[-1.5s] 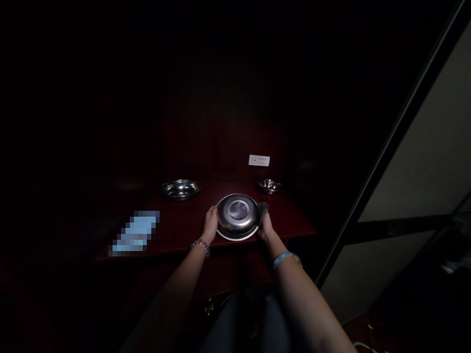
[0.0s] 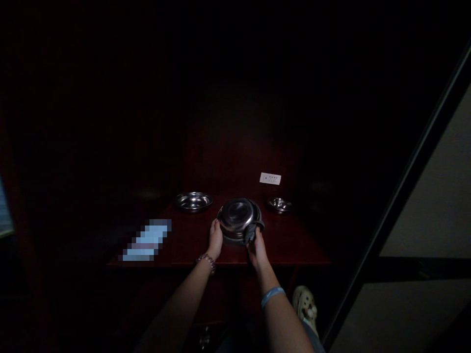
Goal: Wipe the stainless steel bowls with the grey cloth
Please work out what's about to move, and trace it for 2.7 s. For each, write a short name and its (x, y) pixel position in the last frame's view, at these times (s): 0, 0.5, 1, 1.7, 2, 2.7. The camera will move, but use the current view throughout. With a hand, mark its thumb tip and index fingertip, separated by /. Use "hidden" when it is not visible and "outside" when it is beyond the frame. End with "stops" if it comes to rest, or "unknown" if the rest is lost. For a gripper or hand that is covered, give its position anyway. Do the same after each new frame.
large stainless steel bowl: (239, 219) (242, 227) (247, 229) (244, 226) (242, 224) (244, 228)
grey cloth: (252, 231) (262, 232) (268, 234) stops
right hand: (257, 228)/(252, 225) (264, 228)/(257, 225) (270, 229)/(261, 228) unknown

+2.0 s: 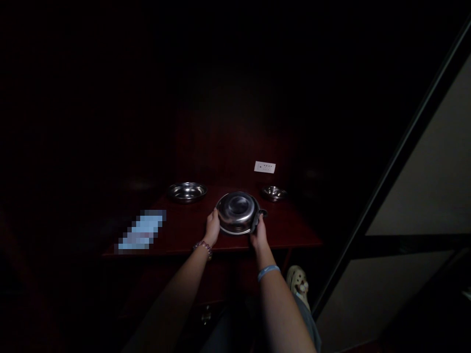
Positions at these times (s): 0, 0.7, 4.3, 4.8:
large stainless steel bowl: (237, 212) (239, 215) (249, 207) (247, 206)
grey cloth: (258, 218) (262, 217) stops
right hand: (259, 212)/(251, 212) (263, 212)/(254, 210) (267, 215)/(262, 210) (266, 214)/(259, 210)

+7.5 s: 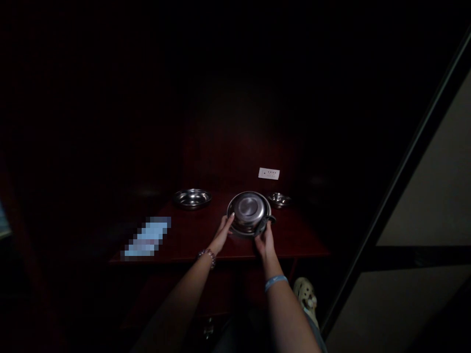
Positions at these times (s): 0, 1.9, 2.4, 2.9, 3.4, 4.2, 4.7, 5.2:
left hand: (232, 216)/(234, 218) (229, 214)/(231, 216) (224, 214)/(228, 211) (221, 213)/(226, 210) (225, 214)/(231, 213) (227, 214)/(233, 217) (224, 213)/(232, 215) (220, 213)/(228, 212)

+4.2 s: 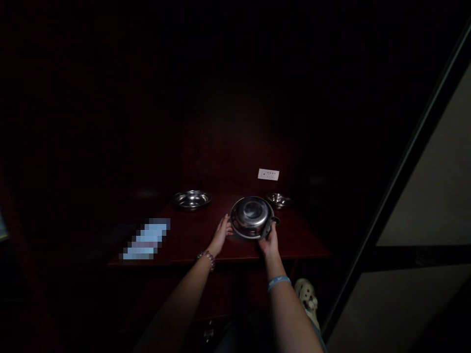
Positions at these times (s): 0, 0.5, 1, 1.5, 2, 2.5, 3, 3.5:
large stainless steel bowl: (251, 217) (245, 214) (241, 217) (245, 225) (245, 225) (248, 217) (244, 219) (244, 222)
grey cloth: (269, 227) (259, 226) (257, 225) (266, 228) stops
right hand: (271, 220)/(265, 218) (263, 220)/(256, 220) (261, 220)/(253, 218) (267, 219)/(258, 218) (268, 220)/(259, 218) (270, 221)/(263, 218) (265, 219)/(256, 216) (267, 219)/(259, 217)

